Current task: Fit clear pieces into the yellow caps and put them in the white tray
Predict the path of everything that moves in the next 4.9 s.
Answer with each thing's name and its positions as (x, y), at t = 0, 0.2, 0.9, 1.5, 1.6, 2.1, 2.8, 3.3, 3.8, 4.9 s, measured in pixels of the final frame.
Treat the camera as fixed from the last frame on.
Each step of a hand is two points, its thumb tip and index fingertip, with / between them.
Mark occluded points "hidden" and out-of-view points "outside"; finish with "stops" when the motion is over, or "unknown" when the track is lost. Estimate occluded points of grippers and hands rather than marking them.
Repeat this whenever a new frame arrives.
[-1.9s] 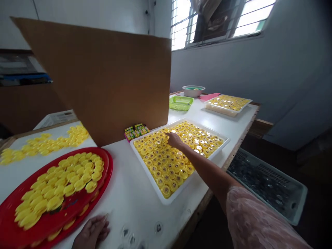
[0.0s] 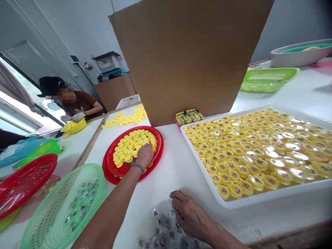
yellow cap: hidden (152, 148) (161, 184) stops
yellow cap: hidden hidden (157, 188) (148, 197) (147, 197) stops
clear round printed piece: hidden hidden (172, 195) (163, 200) (160, 197) (153, 197) (156, 196) (158, 200) (159, 199) (159, 181)
left hand: (153, 150)/(152, 147) (153, 151)/(151, 147) (160, 186)/(161, 182) (151, 194)/(153, 188) (153, 198)/(157, 194) (155, 201)/(156, 195) (154, 198)/(154, 196) (158, 202)/(158, 200) (156, 200)/(157, 200) (156, 181)/(161, 176)
right hand: (179, 209)/(174, 213) (181, 211)/(175, 213) (173, 197)/(170, 191) (165, 198)/(165, 194) (162, 198)/(163, 194) (156, 198)/(155, 196) (158, 203)/(155, 193) (160, 202)/(157, 199) (161, 200)/(161, 193) (162, 185)/(162, 183)

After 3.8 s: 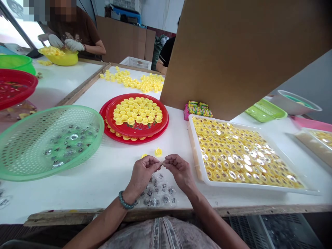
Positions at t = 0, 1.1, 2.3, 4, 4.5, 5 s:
yellow cap: (158, 151) (159, 152) (159, 154) (241, 128) (238, 131) hidden
clear round printed piece: (163, 163) (158, 150) (159, 153) (241, 127) (238, 131) hidden
left hand: (161, 163)/(160, 163) (156, 150)/(162, 147) (158, 154)/(158, 153) unknown
right hand: (165, 164)/(165, 159) (160, 154)/(159, 153) (159, 156)/(158, 154) (238, 129)/(239, 129) (239, 137)/(236, 132) (205, 156)/(199, 149)

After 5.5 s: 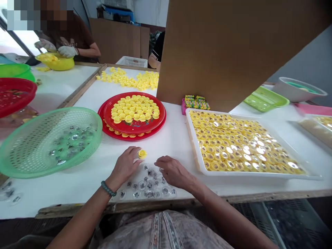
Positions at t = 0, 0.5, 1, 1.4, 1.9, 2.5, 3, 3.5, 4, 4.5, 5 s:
yellow cap: (142, 154) (151, 150) (149, 146) (150, 147) (151, 149) (155, 155) (156, 155) (156, 156) (157, 156) (157, 158) (160, 157)
clear round printed piece: hidden (164, 161) (155, 146) (156, 152) (162, 151) (161, 153) (156, 155) (157, 155) (157, 155) (157, 157) (160, 156)
left hand: (140, 158)/(142, 149) (154, 152)/(156, 145) (157, 148)/(155, 146) (154, 152)/(154, 150) (152, 152)/(154, 143) (151, 150)/(152, 149) (154, 153)/(158, 153) (156, 154)/(158, 154) (156, 157)/(158, 154) (160, 154)/(158, 153) (160, 154)/(158, 154)
right hand: (164, 171)/(156, 170) (164, 161)/(162, 159) (160, 147)/(158, 139) (158, 149)/(154, 152) (161, 153)/(162, 150) (162, 157)/(162, 148) (158, 158)/(156, 148) (159, 158)/(155, 158) (159, 158)/(156, 160) (159, 158)/(157, 161) (161, 160)/(160, 153)

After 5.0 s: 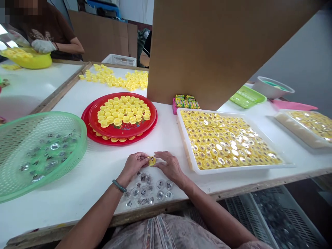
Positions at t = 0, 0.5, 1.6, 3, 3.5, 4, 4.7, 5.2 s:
yellow cap: (152, 161) (152, 160) (151, 160) (230, 113) (221, 118) hidden hidden hidden
clear round printed piece: (152, 160) (152, 159) (151, 160) (230, 112) (221, 117) hidden hidden hidden
right hand: (153, 164)/(151, 157) (153, 163)/(151, 158) (152, 164)/(151, 159) (230, 114)/(232, 113) (218, 118)/(222, 119) (196, 112)/(195, 108) (123, 126)/(122, 120) (123, 128)/(121, 116)

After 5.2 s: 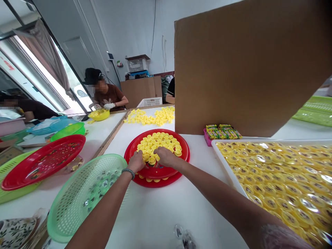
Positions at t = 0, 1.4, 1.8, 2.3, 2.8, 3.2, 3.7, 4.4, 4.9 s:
bunch of yellow caps: (151, 158) (160, 159) (161, 159) (160, 159) (159, 162) (162, 156) (190, 200) (184, 193) (184, 193)
yellow cap: hidden hidden hidden hidden hidden hidden hidden (169, 212) (163, 217)
left hand: (147, 167)/(142, 154) (159, 171)/(153, 153) (161, 170)/(155, 155) (159, 169)/(154, 156) (159, 168)/(155, 156) (161, 162)/(158, 150) (188, 207)/(183, 191) (171, 216)/(170, 204) (165, 220)/(164, 209)
right hand: (157, 166)/(155, 154) (169, 167)/(163, 151) (169, 166)/(165, 151) (168, 168)/(163, 153) (163, 170)/(160, 156) (166, 165)/(164, 151) (195, 210)/(189, 191) outside/(195, 240) outside

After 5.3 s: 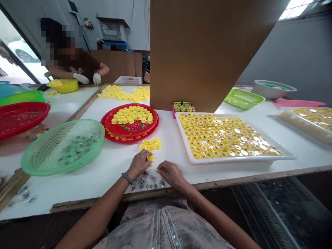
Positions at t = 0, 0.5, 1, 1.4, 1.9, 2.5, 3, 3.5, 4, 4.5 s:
yellow cap: (150, 158) (148, 153) (149, 154) (149, 152) (149, 152) (149, 152) (152, 155) (154, 158) (154, 158) (158, 158)
left hand: (151, 159)/(154, 155) (149, 155)/(149, 150) (150, 156)/(152, 150) (153, 154)/(154, 156) (154, 159)/(154, 161) (154, 163)/(152, 167) (150, 155)/(151, 156) (153, 157)/(156, 158) (157, 158)/(155, 157) (157, 155)/(155, 154)
right hand: (159, 170)/(158, 169) (157, 163)/(154, 160) (159, 159)/(160, 164) (157, 156)/(156, 159) (154, 162)/(156, 158) (156, 166)/(154, 157) (156, 162)/(158, 159) (157, 163)/(157, 160) (158, 162)/(156, 161) (157, 162)/(159, 160)

